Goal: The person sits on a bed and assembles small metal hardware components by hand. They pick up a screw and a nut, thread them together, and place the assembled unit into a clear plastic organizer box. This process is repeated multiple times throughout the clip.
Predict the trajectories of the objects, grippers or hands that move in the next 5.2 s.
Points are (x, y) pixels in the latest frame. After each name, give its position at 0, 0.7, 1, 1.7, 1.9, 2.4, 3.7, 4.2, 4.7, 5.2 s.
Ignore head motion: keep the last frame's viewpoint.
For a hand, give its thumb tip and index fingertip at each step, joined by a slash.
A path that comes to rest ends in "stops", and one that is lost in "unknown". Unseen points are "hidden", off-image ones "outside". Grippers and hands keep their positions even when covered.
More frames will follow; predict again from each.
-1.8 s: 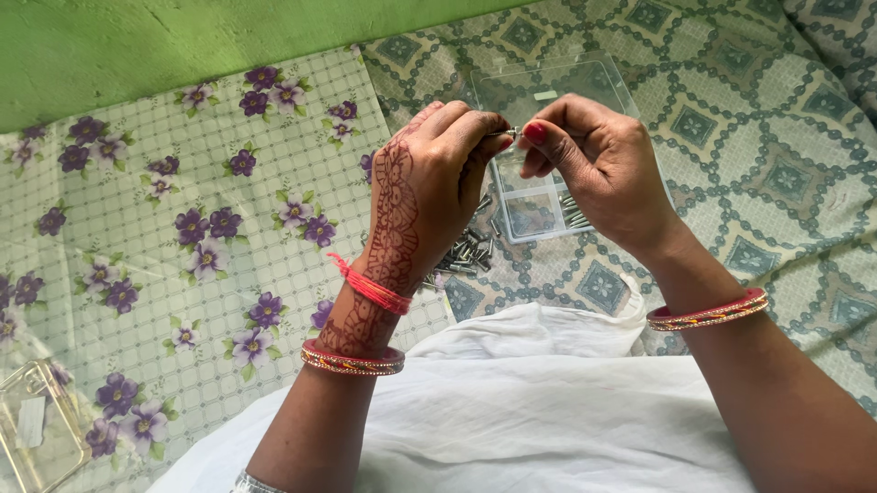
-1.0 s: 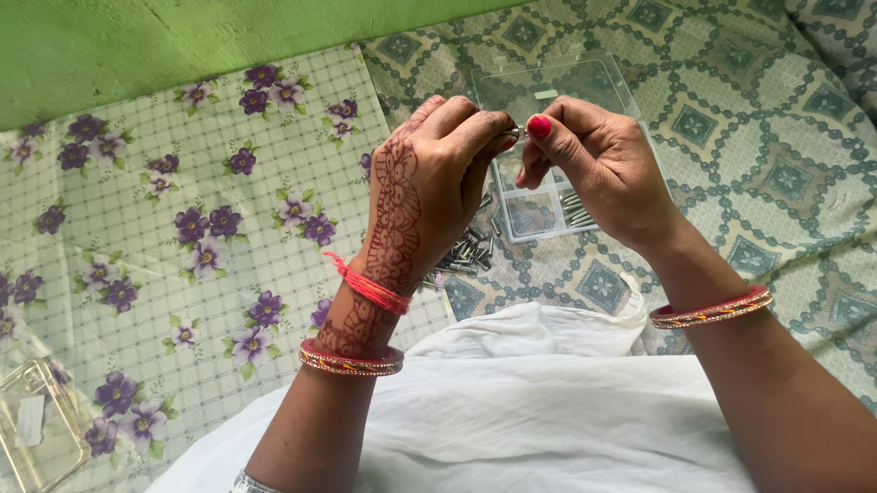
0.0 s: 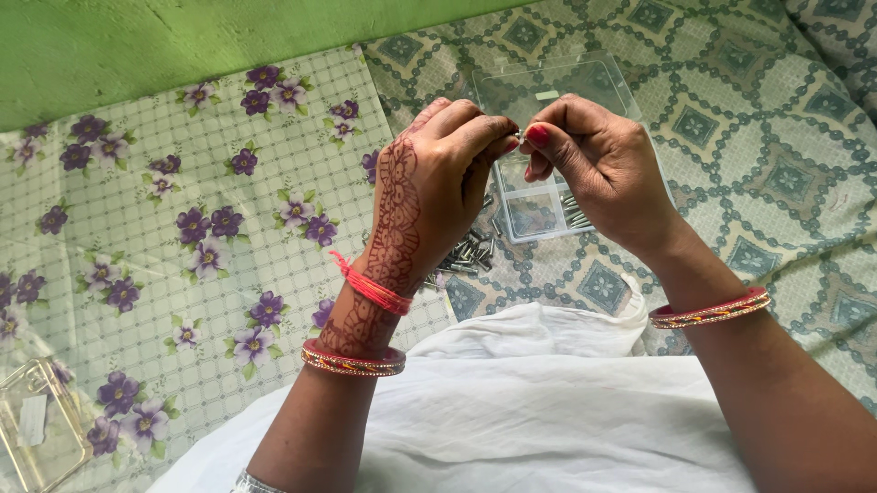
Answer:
right hand: (536, 135)/(524, 143) (532, 135)/(530, 141) (537, 126)/(535, 154) (530, 140)/(522, 133) (535, 133)/(529, 146) (524, 146)/(525, 128) (540, 137)/(528, 141) (541, 146)/(529, 134) (535, 144)/(530, 124) (545, 129)/(536, 133)

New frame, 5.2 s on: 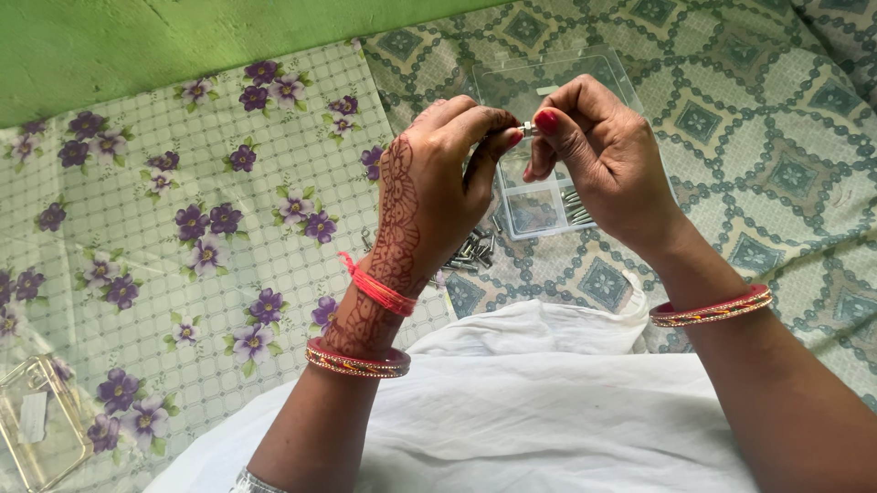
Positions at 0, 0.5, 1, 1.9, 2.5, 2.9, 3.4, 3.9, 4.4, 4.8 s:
silver bolt: (528, 129) (516, 122) (526, 116) (527, 115) (681, 134) (653, 177) (637, 179) hidden hidden hidden
small silver nut: (528, 129) (518, 121) (515, 118) (521, 117) (681, 134) hidden hidden hidden hidden hidden
left hand: (515, 131)/(506, 126) (506, 132)/(502, 120) (503, 124)/(497, 121) (513, 126)/(497, 136) (514, 146)/(490, 150) (513, 155)/(489, 154) (512, 159)/(489, 160) (521, 165)/(493, 170) (512, 163)/(489, 166) (433, 163)/(426, 169)
right hand: (545, 122)/(536, 126) (542, 129)/(533, 124) (531, 136)/(545, 95) (544, 124)/(537, 107) (694, 107)/(694, 96) (667, 160)/(668, 153) (647, 169)/(641, 161) (633, 181)/(630, 175) (633, 193)/(631, 181) (640, 181)/(636, 173)

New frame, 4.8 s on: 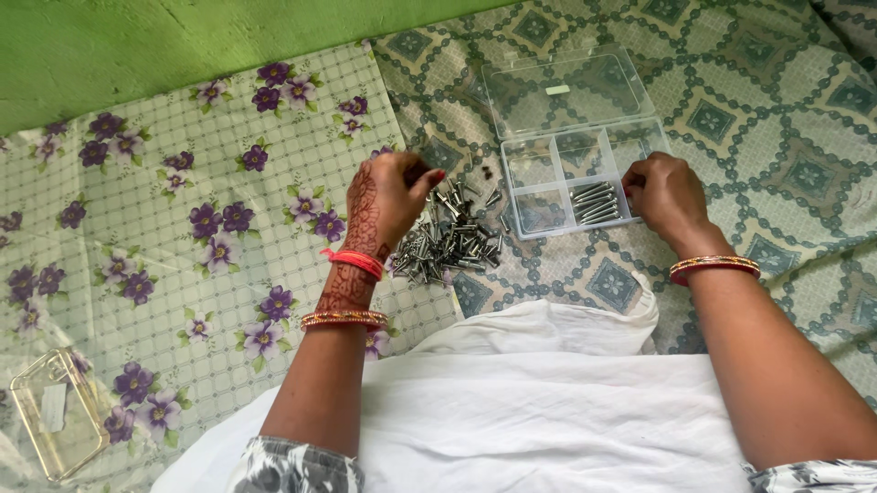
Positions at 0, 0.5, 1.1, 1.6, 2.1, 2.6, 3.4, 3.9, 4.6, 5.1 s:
silver bolt: hidden hidden hidden (473, 188) (492, 173) stops
left hand: (442, 172)/(436, 177) (413, 219)/(427, 182) (437, 229)/(444, 219) (453, 193)/(453, 190) (465, 181)/(472, 162) (477, 176)/(480, 161) (480, 177)/(482, 161) (481, 176)/(481, 161) (478, 178)/(476, 165) (474, 181)/(480, 165)
right hand: (630, 188)/(627, 181) (507, 218)/(505, 207) (484, 244)/(478, 229) (505, 190)/(499, 156) (511, 180)/(504, 164) (504, 184)/(502, 168) (513, 175)/(503, 164) (514, 176)/(505, 165) (510, 180)/(502, 164) (510, 177)/(499, 169)

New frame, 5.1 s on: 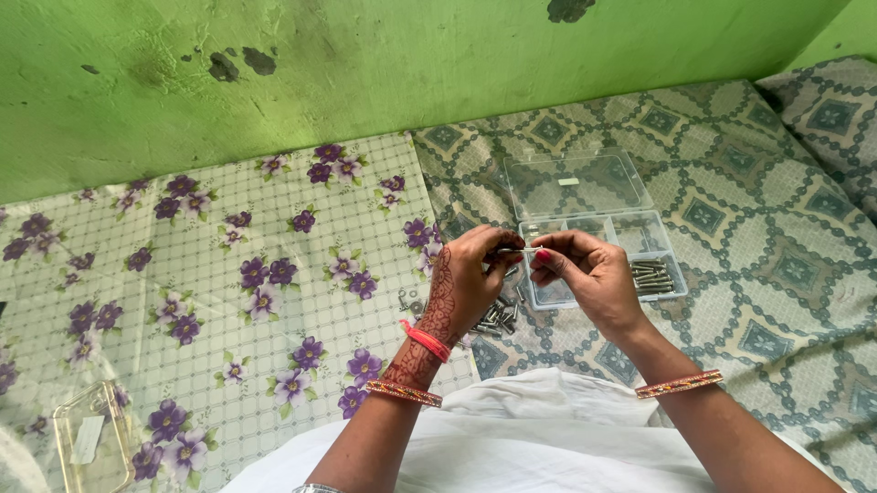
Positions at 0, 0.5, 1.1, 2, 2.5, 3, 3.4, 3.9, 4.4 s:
silver bolt: (525, 249) (535, 249) (527, 247) (525, 239) (519, 228) (524, 253) (520, 258) (524, 249) (524, 249)
right hand: (545, 255)/(534, 246) (549, 251)/(540, 240) (549, 249)/(542, 236) (550, 253)/(548, 236) (529, 266)/(524, 250) (534, 261)/(530, 245) (527, 268)/(527, 251) (534, 261)/(534, 248) (536, 260)/(531, 248)

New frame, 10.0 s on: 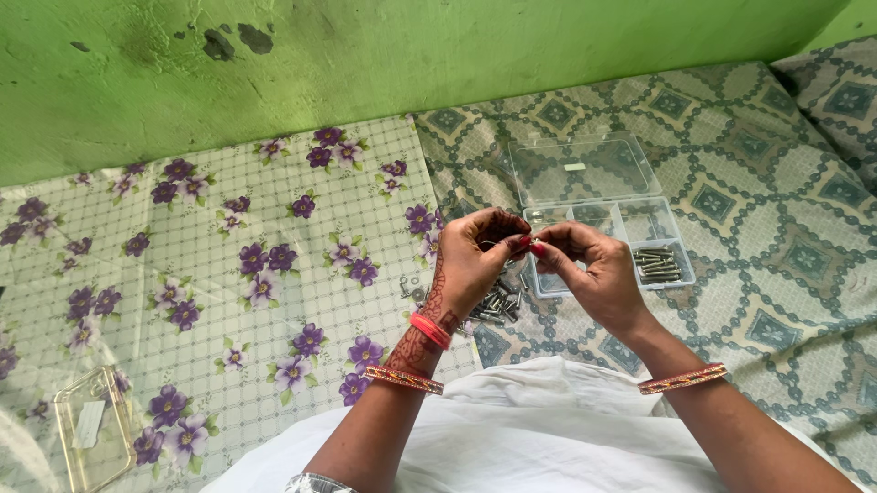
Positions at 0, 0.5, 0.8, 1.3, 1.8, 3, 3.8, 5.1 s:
left hand: (519, 237)/(524, 229) (520, 239)/(525, 232) (517, 239)/(522, 231) (519, 238)/(524, 230) (519, 238)/(524, 230) (524, 240)/(525, 235) (529, 240)/(526, 229) (536, 251)/(536, 239)

